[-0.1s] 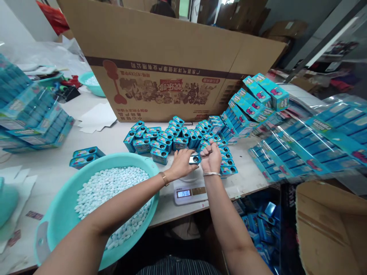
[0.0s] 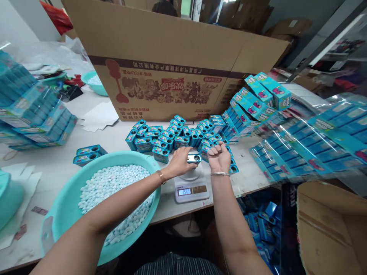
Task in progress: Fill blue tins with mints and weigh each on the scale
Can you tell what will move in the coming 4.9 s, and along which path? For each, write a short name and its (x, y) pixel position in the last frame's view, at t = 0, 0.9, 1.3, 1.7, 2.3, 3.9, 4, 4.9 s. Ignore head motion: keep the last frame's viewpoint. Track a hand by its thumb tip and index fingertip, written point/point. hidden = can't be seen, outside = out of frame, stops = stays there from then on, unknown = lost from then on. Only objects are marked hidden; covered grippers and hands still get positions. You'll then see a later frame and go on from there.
blue mint tin: (86, 159) (86, 159) (86, 159) (86, 159) (86, 159) hidden hidden (42, 168)
left hand: (196, 165)/(194, 149) (182, 159)/(184, 154) (191, 158)/(193, 158) (198, 154)/(200, 157) (194, 156)/(197, 155) (119, 141)/(111, 123) (101, 147)/(95, 127) (50, 169)/(51, 148)
right hand: (222, 141)/(221, 144) (243, 162)/(244, 166) (240, 164)/(242, 167) (244, 165)/(245, 168) (244, 166)/(246, 169) unknown

